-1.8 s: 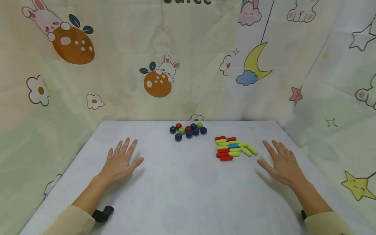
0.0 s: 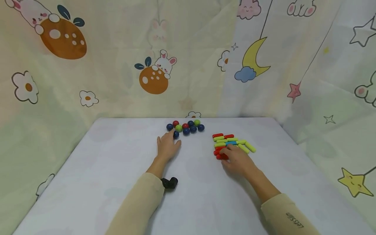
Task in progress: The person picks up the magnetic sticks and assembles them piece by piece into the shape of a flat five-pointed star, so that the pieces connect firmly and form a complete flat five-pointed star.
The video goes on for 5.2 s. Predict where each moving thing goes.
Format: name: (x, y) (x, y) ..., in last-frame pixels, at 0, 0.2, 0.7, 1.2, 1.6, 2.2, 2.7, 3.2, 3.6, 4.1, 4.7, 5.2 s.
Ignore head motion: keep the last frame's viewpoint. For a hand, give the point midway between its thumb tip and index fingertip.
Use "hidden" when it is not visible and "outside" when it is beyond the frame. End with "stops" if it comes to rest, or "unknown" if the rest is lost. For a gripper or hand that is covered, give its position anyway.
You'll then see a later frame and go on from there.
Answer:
dark blue magnetic ball: (176, 134) (176, 135) (173, 149) (175, 163) (177, 164) (180, 167) stops
red magnetic stick: (222, 157) (222, 158) (220, 159) (213, 159) (200, 164) (191, 168) (192, 169) stops
left hand: (178, 135) (178, 134) (175, 150) (177, 163) (180, 164) (183, 168) stops
right hand: (223, 158) (222, 160) (220, 162) (212, 163) (199, 168) (190, 171) (200, 165) (230, 149) (245, 147) (247, 148) stops

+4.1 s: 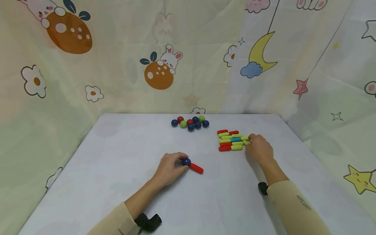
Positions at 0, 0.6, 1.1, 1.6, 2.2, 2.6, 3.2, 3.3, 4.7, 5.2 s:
yellow-green magnetic stick: (247, 143) (247, 143) (249, 141) (216, 146) (185, 151) (183, 154) stops
dark blue magnetic ball: (191, 127) (191, 127) (191, 127) (191, 127) (191, 127) (191, 127) (191, 127) (191, 127) (193, 138) (202, 149)
right hand: (252, 144) (253, 147) (253, 146) (219, 144) (188, 151) (186, 153) (193, 143) (194, 140) (193, 141) (202, 150)

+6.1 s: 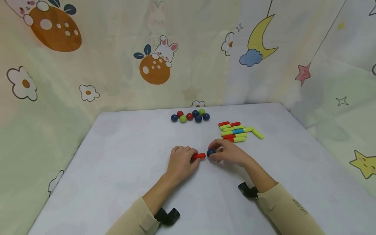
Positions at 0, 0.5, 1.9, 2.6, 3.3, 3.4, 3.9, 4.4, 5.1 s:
red magnetic stick: (199, 156) (199, 157) (200, 158) (200, 159) (205, 159) (205, 159) (205, 159) (197, 163) (195, 164)
yellow-green magnetic stick: hidden hidden hidden hidden (182, 151) (182, 150) (181, 152) (174, 153) (173, 153)
dark blue magnetic ball: (210, 153) (209, 155) (211, 158) (211, 158) (211, 158) (211, 159) (211, 159) (205, 162) (202, 163)
yellow-green magnetic stick: (258, 134) (258, 134) (258, 133) (256, 133) (221, 145) (219, 148) (213, 149) (209, 153) (206, 154)
left hand: (200, 158) (200, 158) (201, 160) (203, 161) (212, 160) (212, 160) (211, 160) (202, 165) (199, 165)
right hand: (211, 153) (211, 155) (261, 133) (257, 135) (223, 143) (221, 145) (215, 148) (216, 139) (197, 119)

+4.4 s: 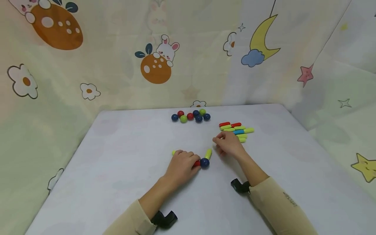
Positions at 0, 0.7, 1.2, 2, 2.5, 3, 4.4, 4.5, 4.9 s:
red magnetic stick: (197, 163) (194, 163) (194, 163) hidden hidden hidden (185, 161) stops
dark blue magnetic ball: (204, 163) (201, 163) (201, 163) (204, 159) (203, 157) (202, 157) (196, 160) stops
yellow-green magnetic stick: (209, 153) (205, 154) (205, 154) (206, 153) (204, 150) (204, 150) (201, 151) stops
dark blue magnetic ball: (199, 118) (198, 118) (199, 121) (206, 136) (206, 139) (207, 141) stops
left hand: (201, 165) (199, 166) (198, 165) (207, 162) (204, 158) (204, 158) (171, 159) stops
right hand: (216, 140) (198, 119) (197, 124) (205, 136) (206, 139) (206, 141) (208, 116) stops

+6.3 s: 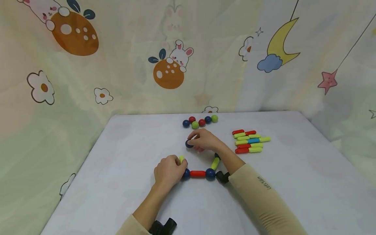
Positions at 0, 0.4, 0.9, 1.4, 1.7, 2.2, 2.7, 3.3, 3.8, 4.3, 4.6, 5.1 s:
dark blue magnetic ball: (189, 144) (181, 149) stops
red magnetic stick: (242, 151) (242, 151) (242, 151) (242, 151) (242, 151) (239, 151) (240, 151) (238, 147) (228, 141) (216, 142) (212, 143) (207, 144)
left hand: (183, 166) (182, 166) (181, 166) (182, 166) (181, 166) (177, 151) (179, 152) stops
right hand: (189, 142) (180, 148) (177, 150) (194, 141) (209, 135) (239, 147) (240, 153) (237, 151) (228, 138) (215, 140) (212, 141) (206, 145)

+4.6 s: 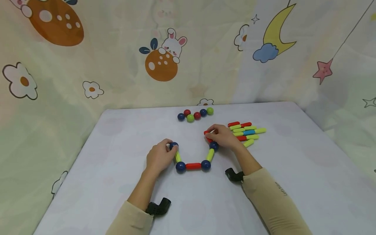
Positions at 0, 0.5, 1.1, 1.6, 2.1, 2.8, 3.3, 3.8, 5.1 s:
red magnetic stick: (208, 136) (203, 137) (202, 139) (201, 140) (198, 140) (198, 140) (198, 140) (198, 140) (201, 144)
green magnetic ball: (190, 118) (190, 118) (190, 118) (190, 118) (190, 118) (181, 132) (185, 133) (188, 136) (191, 135)
left hand: (176, 146) (177, 145) (177, 146) (177, 146) (177, 146) (177, 146) (177, 146) (177, 146) (192, 135)
right hand: (207, 134) (202, 138) (202, 140) (200, 135) (190, 121) (181, 131) (184, 132) (188, 135) (195, 137)

